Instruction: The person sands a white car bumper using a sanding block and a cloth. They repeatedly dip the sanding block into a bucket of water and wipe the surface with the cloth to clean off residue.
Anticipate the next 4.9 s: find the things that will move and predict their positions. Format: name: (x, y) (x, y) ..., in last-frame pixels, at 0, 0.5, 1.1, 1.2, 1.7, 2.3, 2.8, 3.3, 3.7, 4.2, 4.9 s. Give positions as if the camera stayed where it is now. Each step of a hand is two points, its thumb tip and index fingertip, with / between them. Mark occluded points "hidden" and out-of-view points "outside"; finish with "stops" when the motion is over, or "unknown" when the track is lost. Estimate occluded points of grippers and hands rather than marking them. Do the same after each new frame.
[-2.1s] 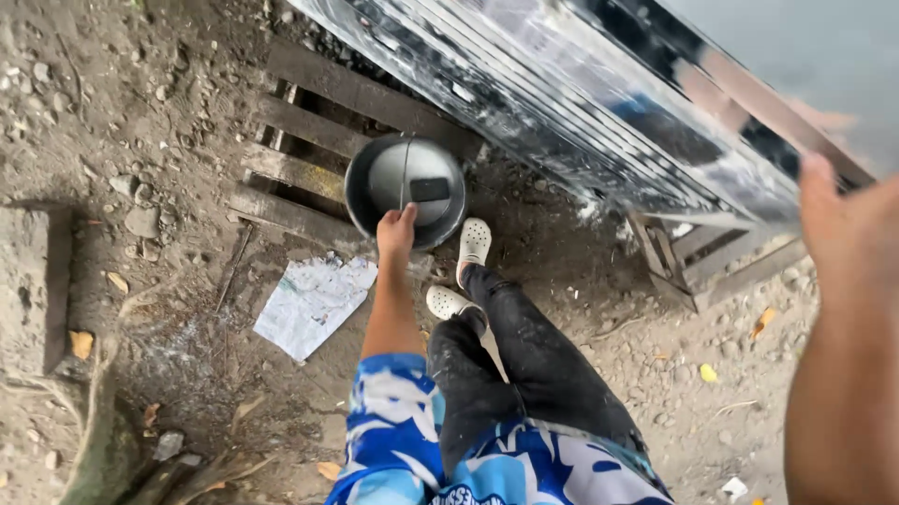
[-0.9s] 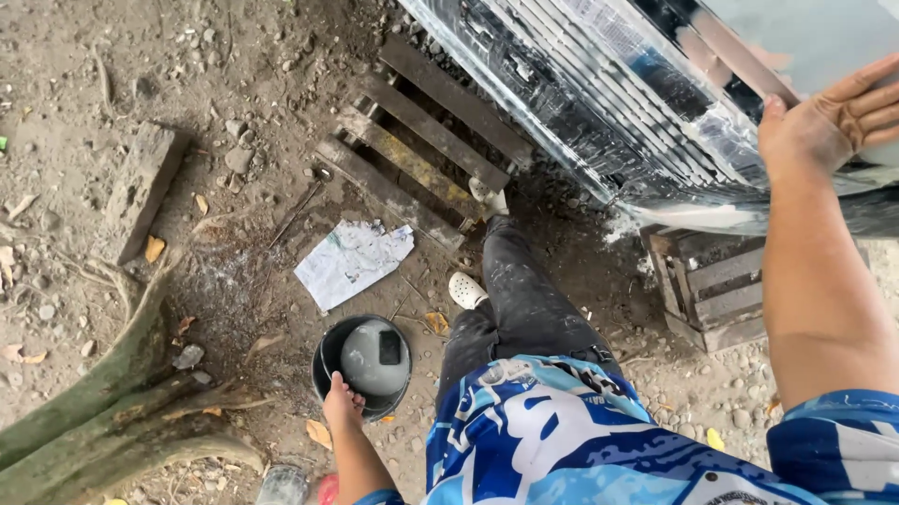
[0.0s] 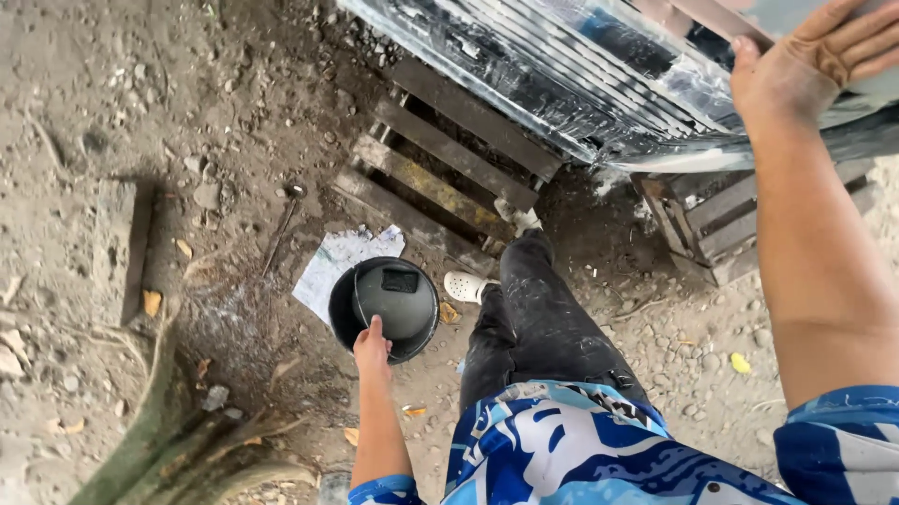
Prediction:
black bucket: (384, 310) (428, 273) (478, 231) (481, 226) (550, 207) hidden hidden hidden hidden hidden hidden
left hand: (374, 316)/(380, 330) (443, 271)/(432, 286) (487, 269)/(490, 264) (489, 262)/(492, 255) (540, 194)/(517, 186) outside outside outside unknown
right hand: (756, 60)/(879, 10) (734, 155)/(847, 128) (693, 145)/(805, 118) (696, 150)/(804, 127) (766, 189)/(779, 170) outside outside outside outside outside outside

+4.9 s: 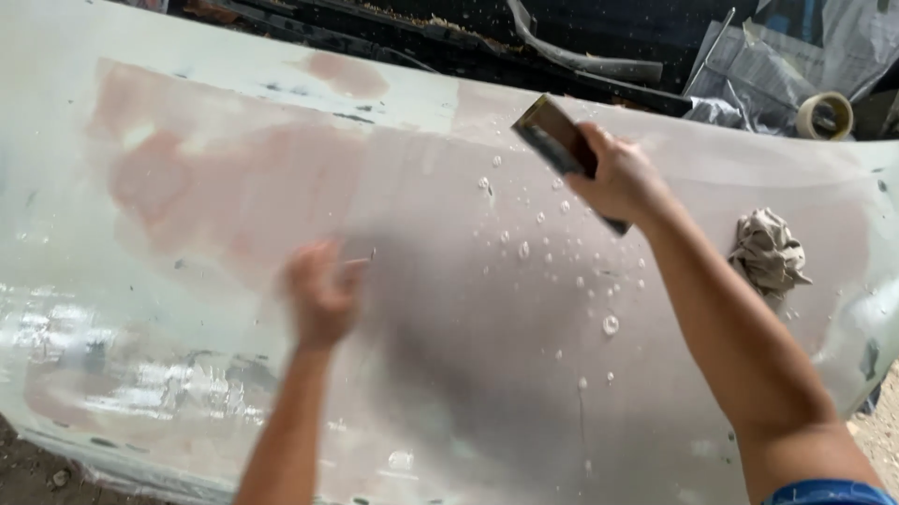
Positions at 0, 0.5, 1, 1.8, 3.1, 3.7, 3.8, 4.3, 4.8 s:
brown sanding block: (576, 161) (572, 147) (554, 147) (573, 155) (501, 142) (497, 123) (469, 91) (478, 104) (494, 128)
left hand: (362, 265)/(335, 244) (263, 292)/(210, 276) (262, 291)/(209, 276) (261, 298)/(211, 278) (261, 291)/(210, 271) (269, 292)/(215, 272) stops
right hand: (570, 181)/(575, 127) (554, 164)/(554, 126) (544, 169)/(542, 130) (554, 166)/(548, 134) (489, 164)/(488, 127) (482, 142)/(482, 107) (455, 117)/(461, 85) (458, 114)/(467, 85) (478, 147)/(478, 111)

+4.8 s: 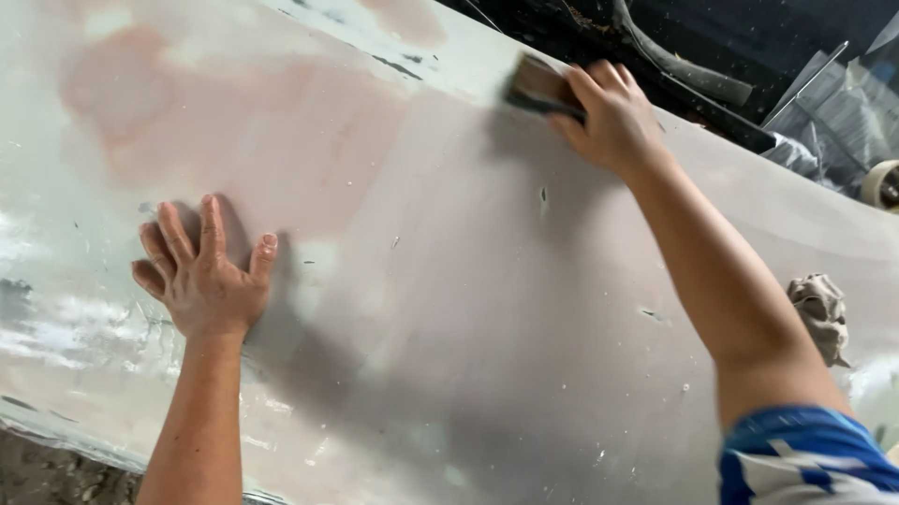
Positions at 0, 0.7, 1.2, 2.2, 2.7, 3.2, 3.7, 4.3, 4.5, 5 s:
brown sanding block: (577, 102) (604, 112) (596, 110) (530, 79) (508, 52) (525, 66) (547, 47) (587, 124) (581, 73) (571, 65)
right hand: (554, 121)/(569, 77) (572, 133)/(584, 80) (564, 129)/(547, 92) (510, 106)/(489, 64) (484, 78)/(465, 35) (499, 88)/(484, 40) (521, 77)/(509, 28) (570, 146)/(576, 97) (554, 88)/(568, 38) (540, 84)/(553, 41)

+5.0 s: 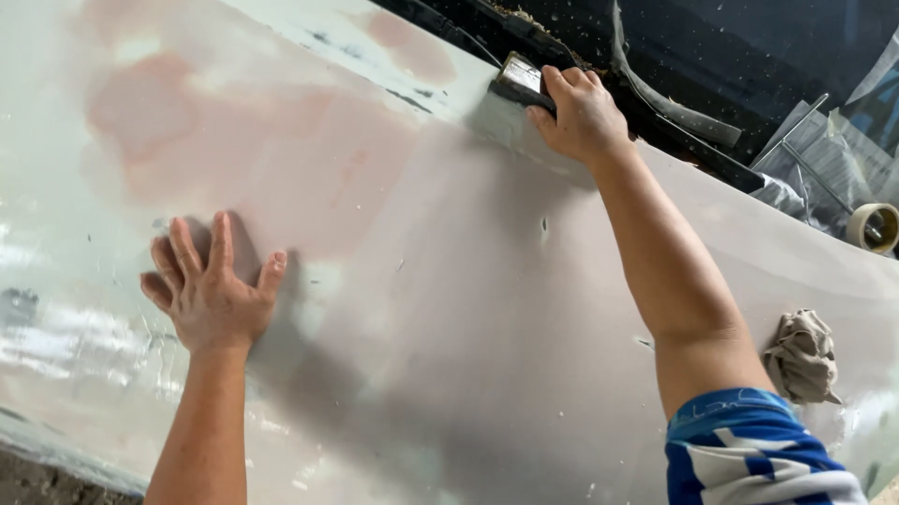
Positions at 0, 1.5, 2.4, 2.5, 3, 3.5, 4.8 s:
brown sanding block: (562, 101) (589, 143) (572, 118) (591, 166) (608, 170) (609, 171) (521, 104)
right hand: (534, 117)/(546, 80) (555, 150)/(570, 118) (535, 130)/(553, 90) (565, 185)/(574, 145) (579, 188)/(588, 147) (582, 188)/(592, 146) (486, 120)/(489, 60)

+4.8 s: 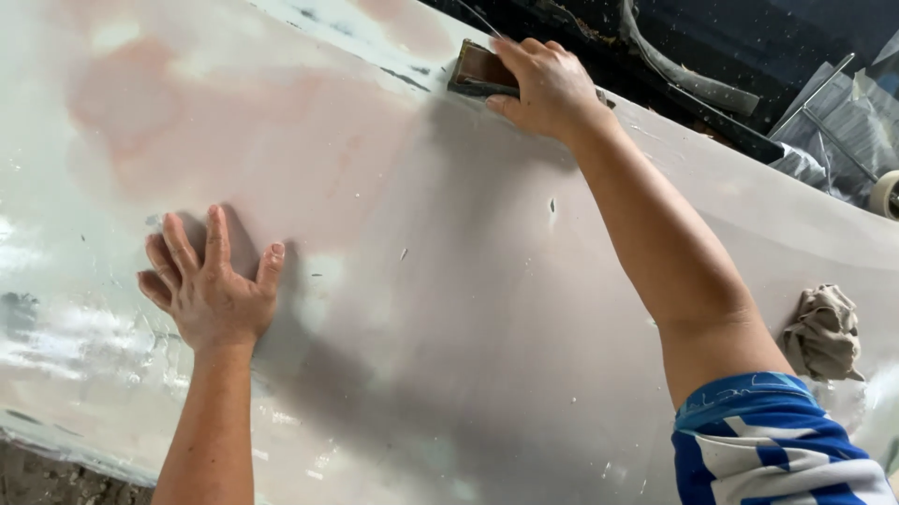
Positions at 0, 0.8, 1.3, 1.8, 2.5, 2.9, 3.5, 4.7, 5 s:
brown sanding block: (528, 87) (599, 148) (575, 134) (570, 127) (595, 110) (604, 119) (603, 136) (597, 104) (616, 126)
left hand: (281, 245)/(216, 206) (282, 247)/(219, 208) (281, 250)/(219, 207) (283, 250)/(222, 208) (344, 267)/(314, 195) (360, 219)/(331, 148) (356, 222)/(328, 154) (358, 223)/(326, 154) (467, 298)/(457, 214)
right hand: (492, 105)/(495, 41) (566, 164)/(547, 128) (545, 149)/(525, 112) (531, 142)/(516, 99) (548, 114)/(572, 77) (546, 119)/(587, 90) (550, 143)/(587, 119) (538, 116)/(582, 89) (558, 133)/(599, 107)

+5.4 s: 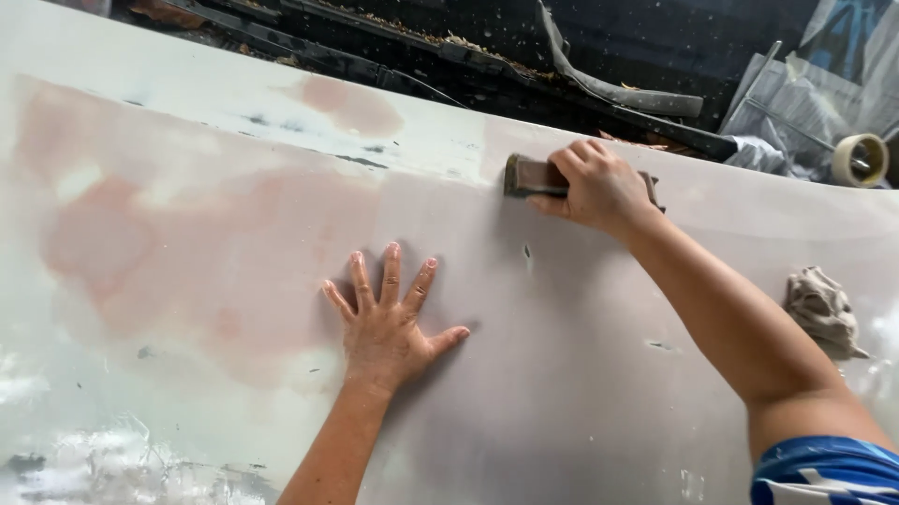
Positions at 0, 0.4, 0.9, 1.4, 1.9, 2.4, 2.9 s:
brown sanding block: (582, 182) (599, 183) (578, 186) (571, 171) (567, 144) (566, 130) (530, 140)
left hand: (462, 336)/(434, 262) (393, 363)/(356, 292) (357, 391)/(317, 322) stops
right hand: (532, 203)/(557, 166) (546, 191)/(574, 156) (525, 206)/(546, 165) (523, 185)/(545, 146) (514, 161)/(544, 128) (515, 156)/(549, 125) (477, 150)/(510, 128)

